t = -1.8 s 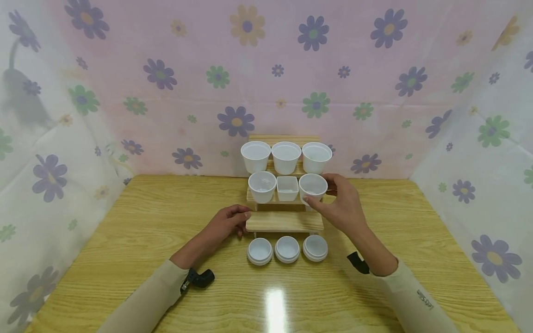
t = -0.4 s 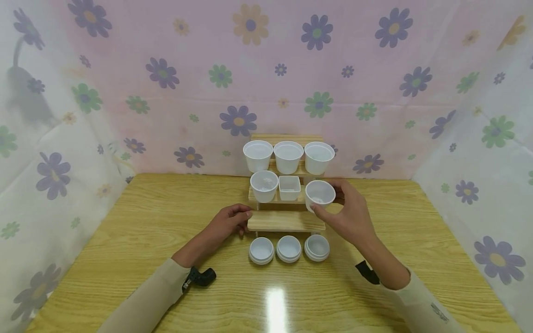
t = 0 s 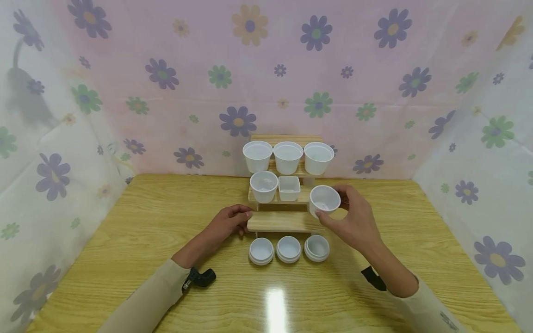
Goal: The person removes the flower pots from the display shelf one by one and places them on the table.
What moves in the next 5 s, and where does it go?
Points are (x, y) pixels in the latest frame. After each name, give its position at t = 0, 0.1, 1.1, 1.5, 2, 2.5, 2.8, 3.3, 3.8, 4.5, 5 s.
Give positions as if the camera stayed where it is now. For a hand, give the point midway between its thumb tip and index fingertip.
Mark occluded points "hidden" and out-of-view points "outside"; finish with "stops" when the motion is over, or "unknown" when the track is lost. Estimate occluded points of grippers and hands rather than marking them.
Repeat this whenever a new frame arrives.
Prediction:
white round flower pot: (324, 202) (325, 202) (339, 218) (341, 223) (347, 230) (348, 237) (346, 240) (345, 244) (345, 245) (340, 249) (340, 249)
right hand: (319, 203) (320, 203) (332, 217) (334, 222) (339, 229) (340, 236) (340, 240) (339, 242) (338, 241) (334, 229) (330, 222)

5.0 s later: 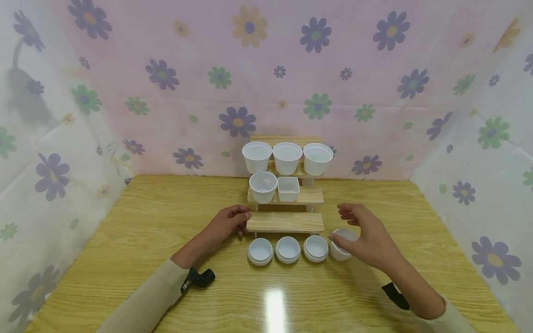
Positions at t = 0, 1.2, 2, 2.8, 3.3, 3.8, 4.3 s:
right hand: (329, 222) (313, 206) (303, 197) (291, 192) (288, 190) stops

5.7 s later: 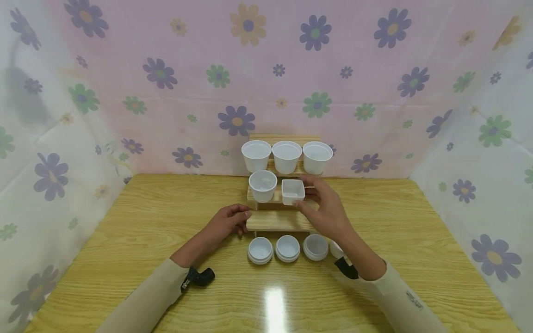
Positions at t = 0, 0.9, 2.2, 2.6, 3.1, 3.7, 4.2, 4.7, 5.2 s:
white square flower pot: (292, 191) (305, 199) (331, 210) (338, 213) (349, 216) (360, 219) (368, 223) (373, 228) (371, 235)
right hand: (291, 191) (304, 200) (329, 211) (337, 213) (346, 216) (356, 219) (364, 222) (370, 226) (367, 234)

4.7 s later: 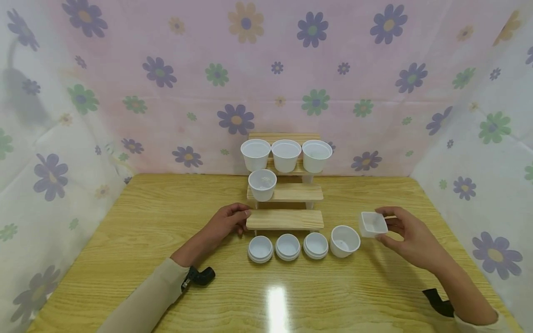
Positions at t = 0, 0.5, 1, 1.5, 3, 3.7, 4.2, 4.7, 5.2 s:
white square flower pot: (372, 225) (371, 232) (370, 237) stops
right hand: (370, 223) (368, 232) (365, 237) (365, 240) (362, 222) (348, 216) (335, 213) (321, 207) (309, 201)

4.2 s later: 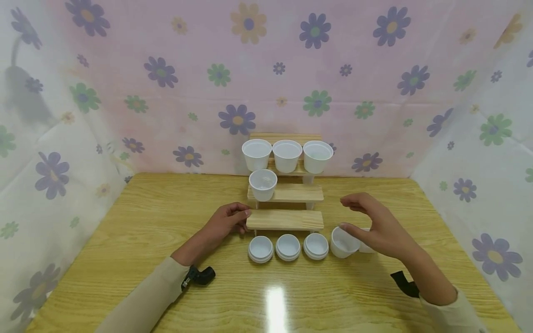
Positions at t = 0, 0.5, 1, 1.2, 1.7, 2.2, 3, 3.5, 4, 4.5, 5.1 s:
right hand: (336, 213) (322, 208) (310, 201) (304, 200) (291, 195) (280, 190) (265, 187) (260, 186) (259, 185) (259, 185) (261, 189)

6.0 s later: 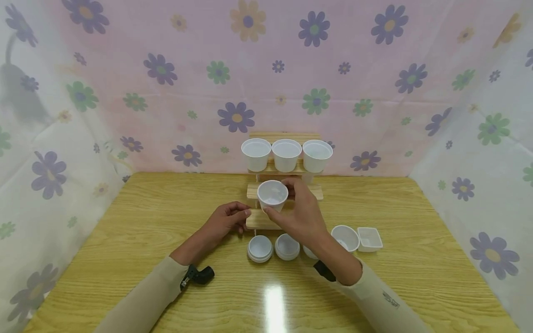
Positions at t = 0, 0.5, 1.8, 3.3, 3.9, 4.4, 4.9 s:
white round flower pot: (272, 196) (282, 197) (315, 205) (349, 209) (360, 211) (370, 214) (380, 218)
right hand: (268, 197) (277, 198) (309, 205) (343, 208) (352, 208) (362, 211) (373, 214)

